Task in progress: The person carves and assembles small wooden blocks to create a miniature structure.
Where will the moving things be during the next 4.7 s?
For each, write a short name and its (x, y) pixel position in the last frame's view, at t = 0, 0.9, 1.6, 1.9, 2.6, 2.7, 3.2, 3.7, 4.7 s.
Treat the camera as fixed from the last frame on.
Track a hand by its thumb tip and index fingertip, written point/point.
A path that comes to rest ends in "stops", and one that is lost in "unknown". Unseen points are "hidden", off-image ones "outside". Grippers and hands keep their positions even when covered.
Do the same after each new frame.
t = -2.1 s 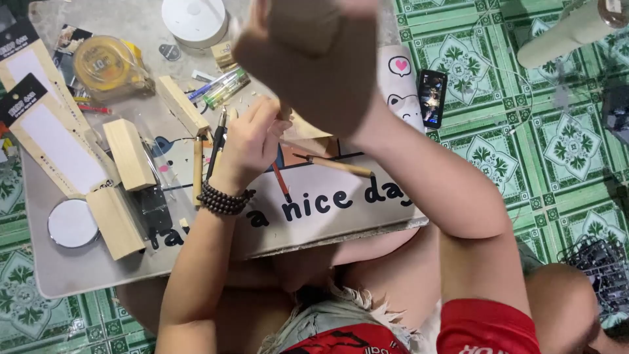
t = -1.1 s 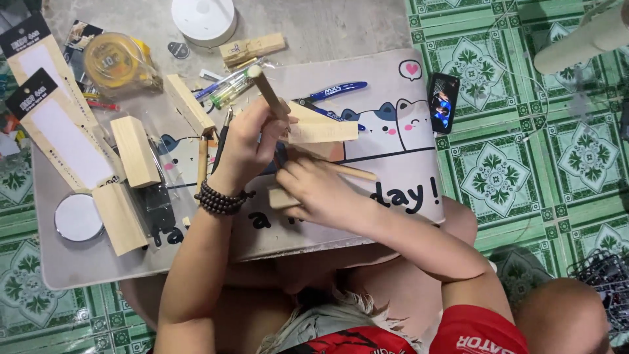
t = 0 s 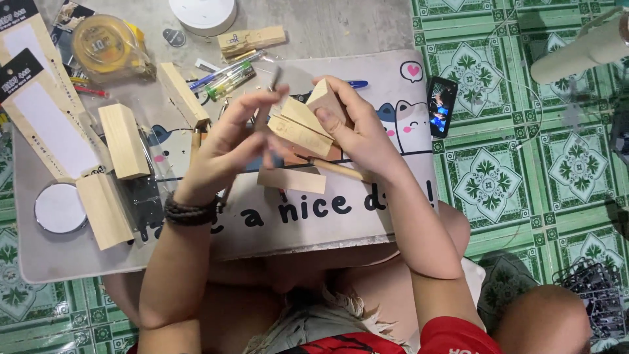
wooden block with pencil markings: (326, 101) (324, 118) (315, 110) (317, 101) (334, 111) (339, 109) (340, 108) (328, 107) (328, 109)
wooden-handled carving chisel: (263, 110) (287, 140) (222, 104) (192, 141) (254, 109) stops
wooden-handled carving knife: hidden (215, 161) hidden hidden (226, 137) (219, 124) (306, 113) (308, 122) (307, 118)
left hand: (258, 136)/(275, 95) (292, 152)/(311, 115) (234, 110)/(255, 88) (220, 148)/(205, 122) (229, 148)/(215, 148) (222, 133)/(209, 133) (302, 119)/(320, 94) (307, 138)/(318, 100) (305, 128)/(319, 102)
right hand: (317, 113)/(314, 84) (296, 139)/(316, 100) (308, 122)/(310, 92) (314, 108)/(319, 86) (314, 114)/(316, 91) (313, 113)/(319, 91) (313, 129)/(327, 98) (303, 134)/(315, 98) (310, 115)/(317, 95)

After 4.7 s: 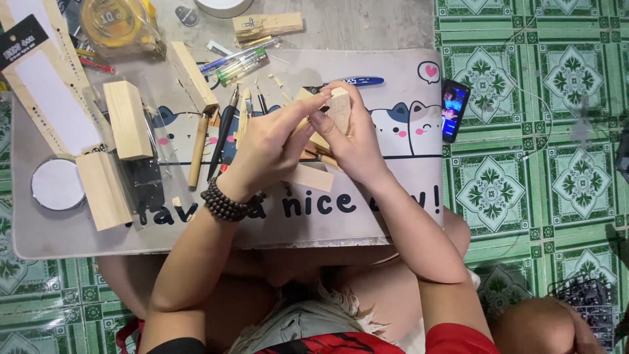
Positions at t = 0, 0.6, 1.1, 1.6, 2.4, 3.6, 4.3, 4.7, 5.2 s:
wooden block with pencil markings: (338, 110) (335, 109) (335, 108) (338, 107) (341, 103) (335, 102) (336, 95) (340, 100) (343, 104)
wooden-handled carving knife: (313, 116) (307, 116) (304, 116) (310, 116) (310, 113) (312, 94) (279, 100) (306, 110) (304, 120)
left hand: (309, 123)/(326, 97) (309, 118)/(311, 83) (313, 115)/(305, 112) (308, 128)/(314, 122) (303, 125)/(312, 113) (309, 117)/(314, 104) (273, 92)/(280, 60) (308, 119)/(315, 95) (311, 128)/(314, 89)
right hand: (315, 110)/(324, 87) (316, 106)/(318, 98) (315, 100)/(317, 104) (310, 109)/(318, 86) (314, 110)/(327, 82) (310, 99)/(316, 93) (317, 108)/(327, 74) (324, 114)/(335, 81) (311, 122)/(333, 95)

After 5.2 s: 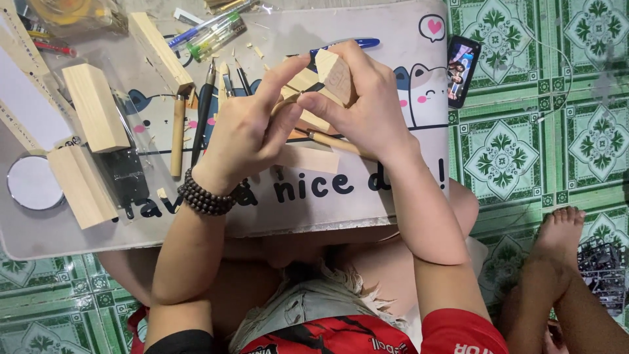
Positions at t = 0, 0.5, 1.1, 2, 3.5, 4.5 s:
wooden block with pencil markings: (334, 77) (328, 90) (309, 96) (329, 79) (327, 75) (332, 73)
wooden-handled carving knife: (287, 100) (284, 86) (267, 79) (299, 93) (303, 89) (305, 89)
left hand: (300, 106)/(300, 59) (291, 98)/(301, 66) (291, 88)/(297, 62) (293, 101)/(302, 75) (301, 93)/(302, 64) (296, 102)/(294, 103)
right hand: (297, 101)/(323, 65) (292, 110)/(322, 75) (296, 114)/(301, 72) (306, 104)/(321, 64) (302, 76)/(324, 67) (296, 95)/(324, 68)

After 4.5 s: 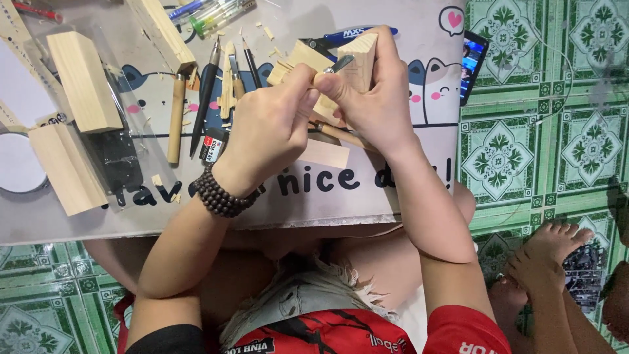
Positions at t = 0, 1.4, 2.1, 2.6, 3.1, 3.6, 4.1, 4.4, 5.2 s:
wooden-handled carving knife: (324, 75) (326, 73) (330, 63) (327, 59) (321, 69) (325, 65) (320, 67) (320, 71) (323, 65)
left hand: (313, 89)/(311, 90) (315, 89)/(329, 40) (313, 88)/(333, 39) (317, 78)/(324, 52) (308, 82)/(317, 72) (312, 80)/(315, 69) (308, 83)/(310, 77) (304, 88)/(308, 82) (307, 85)/(312, 72)
right hand: (318, 82)/(347, 53) (323, 79)/(340, 57) (328, 74)/(346, 52) (330, 64)/(341, 50) (323, 77)/(344, 50) (322, 73)/(345, 51) (320, 74)/(338, 47) (315, 78)/(338, 52) (318, 70)/(343, 62)

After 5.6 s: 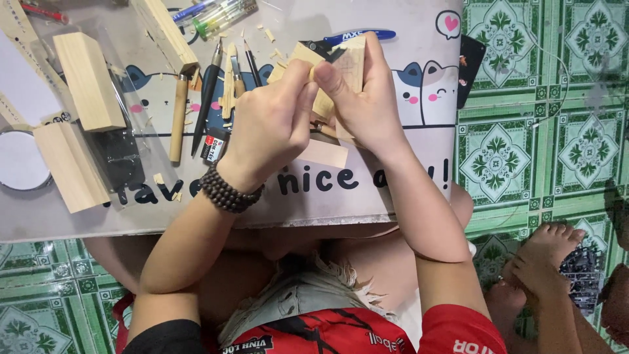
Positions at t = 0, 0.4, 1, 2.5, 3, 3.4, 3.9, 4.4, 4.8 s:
wooden-handled carving knife: (319, 67) (316, 76) (318, 75) (314, 80) (314, 79) (314, 80) (312, 78) (316, 76) (319, 74)
left hand: (311, 85)/(313, 81) (304, 92)/(303, 93) (307, 85)/(308, 84) (303, 95)/(304, 91) (303, 95)/(304, 91) (303, 96)/(303, 95) (301, 90)/(299, 92) (303, 93)/(304, 86) (304, 88)/(303, 85)
right hand: (320, 71)/(332, 56) (313, 81)/(336, 61) (313, 81)/(338, 62) (307, 87)/(345, 56) (305, 87)/(344, 57) (305, 85)/(345, 56) (304, 79)/(341, 64) (313, 76)/(339, 64) (312, 74)/(337, 64)

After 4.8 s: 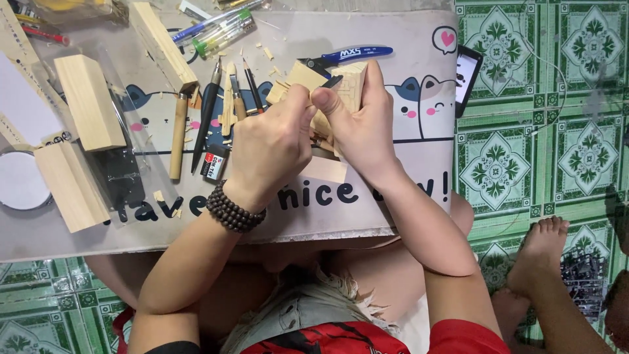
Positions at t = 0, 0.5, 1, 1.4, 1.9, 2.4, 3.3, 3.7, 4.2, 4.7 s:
wooden block with pencil markings: (350, 87) (337, 96) (352, 89) (354, 88) (357, 83) (349, 86) (356, 75) stops
wooden-handled carving knife: (319, 90) (309, 81) (315, 99) (314, 103) (315, 99) (268, 77) (316, 95) stops
left hand: (305, 104)/(303, 101) (304, 99)/(306, 90) (312, 113)/(308, 113) (309, 116)/(303, 119) (312, 106)/(304, 106) (252, 65)/(289, 58) (313, 108)/(293, 47) (313, 109)/(285, 48) (311, 108)/(298, 57) (310, 111)/(315, 85)
right hand: (312, 92)/(337, 80) (302, 103)/(324, 94) (315, 100)/(337, 83) (313, 103)/(345, 79) (315, 99)/(349, 75) (319, 95)/(345, 69) (316, 98)/(345, 40) (315, 100)/(354, 54) (314, 99)/(352, 71) (323, 97)/(349, 70)

